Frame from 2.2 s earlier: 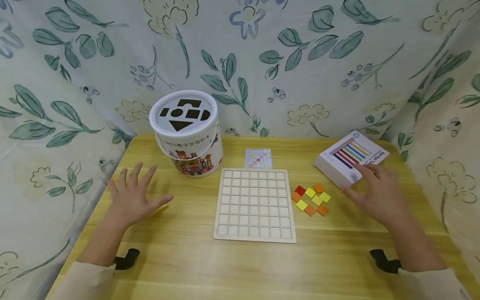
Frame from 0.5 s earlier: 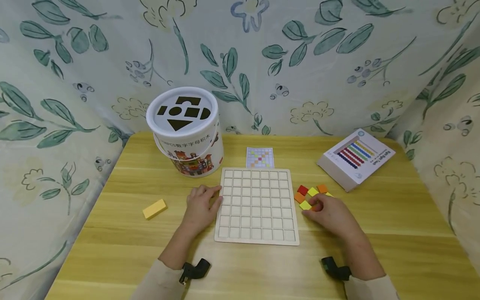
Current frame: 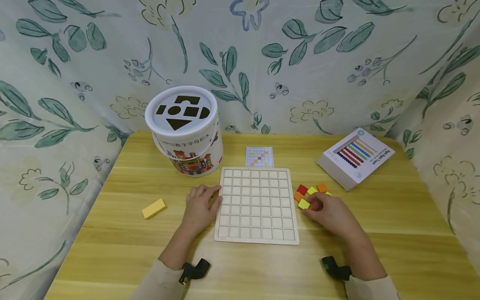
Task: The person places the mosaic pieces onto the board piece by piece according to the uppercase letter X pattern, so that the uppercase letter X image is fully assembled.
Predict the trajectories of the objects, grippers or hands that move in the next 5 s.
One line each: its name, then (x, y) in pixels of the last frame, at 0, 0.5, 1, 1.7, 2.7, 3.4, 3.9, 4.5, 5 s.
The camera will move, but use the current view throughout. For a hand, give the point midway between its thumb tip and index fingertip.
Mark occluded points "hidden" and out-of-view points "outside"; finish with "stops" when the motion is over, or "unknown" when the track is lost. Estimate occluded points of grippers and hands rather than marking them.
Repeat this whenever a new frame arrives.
yellow square mosaic tile: (304, 203) (278, 196) (251, 188) (236, 181) stops
orange square mosaic tile: (298, 197) (298, 197) (298, 197) (298, 197) (298, 197) (298, 196) (299, 196) (299, 196) (279, 183)
right hand: (309, 209) (283, 199) (256, 192) (241, 183) (253, 181) (303, 195) (306, 202) (307, 200) (286, 186)

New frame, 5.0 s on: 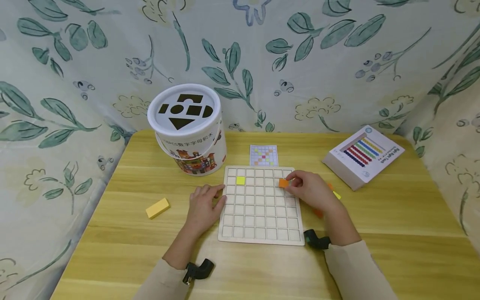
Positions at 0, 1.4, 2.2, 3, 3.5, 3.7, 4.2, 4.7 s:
yellow square mosaic tile: hidden hidden (319, 191) (316, 192) (297, 189) (283, 190) (254, 193) (249, 190)
right hand: (291, 186) (303, 176) (324, 195) (323, 195) (303, 194) (288, 193) (261, 196) (255, 193)

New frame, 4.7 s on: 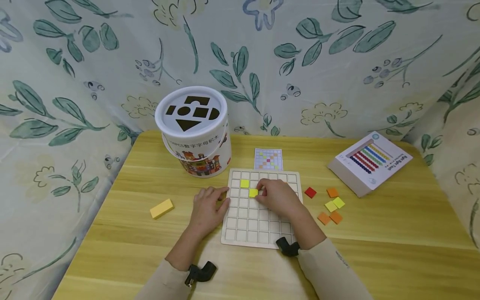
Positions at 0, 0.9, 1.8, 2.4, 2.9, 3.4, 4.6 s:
orange square mosaic tile: (332, 193) (332, 193) (333, 193) (333, 192) (332, 193) (330, 193) (274, 195)
right hand: (259, 196) (272, 191) (332, 194) (341, 194) (339, 195) (336, 195) (280, 198)

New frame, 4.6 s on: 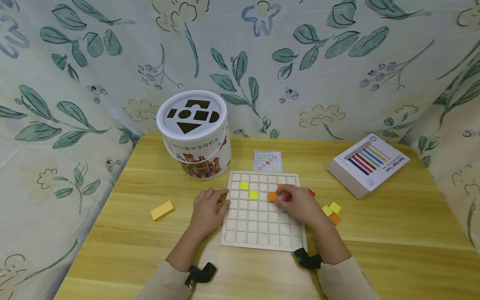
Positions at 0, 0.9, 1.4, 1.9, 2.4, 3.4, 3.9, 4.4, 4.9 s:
red square mosaic tile: (312, 193) (312, 193) (312, 193) (309, 193) (308, 192) (268, 204) (264, 206) stops
right hand: (279, 199) (281, 197) (309, 191) (316, 198) (315, 197) (275, 207) (270, 209) (270, 208) (281, 205)

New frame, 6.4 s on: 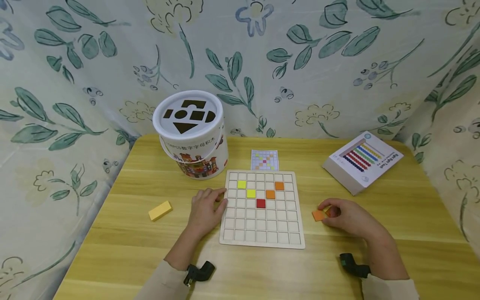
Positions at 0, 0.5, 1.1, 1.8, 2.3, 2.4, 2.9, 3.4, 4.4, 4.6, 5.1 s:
orange square mosaic tile: (318, 215) (315, 214) (296, 213) (259, 215) (252, 213) stops
yellow square mosaic tile: (323, 207) (323, 207) (323, 207) (323, 207) (323, 207) (323, 207) (323, 207) (322, 206) (320, 204) (316, 202) (284, 210)
right hand: (325, 217) (322, 217) (304, 216) (267, 219) (259, 217) (259, 216) (258, 216) (288, 204) (327, 207) (323, 205) (290, 213)

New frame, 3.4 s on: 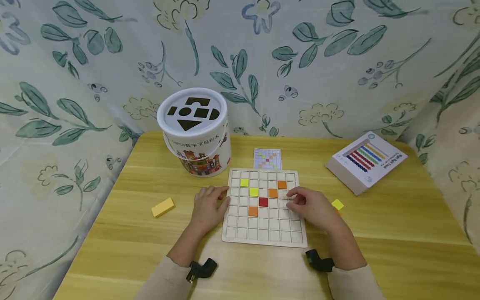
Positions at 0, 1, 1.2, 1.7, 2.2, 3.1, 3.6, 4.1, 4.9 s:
yellow square mosaic tile: (325, 205) (323, 203) (319, 201) (287, 209) (274, 214) stops
right hand: (291, 203) (330, 206) (326, 205) (293, 212) (281, 217) (287, 212) (317, 207) (342, 215) (341, 218)

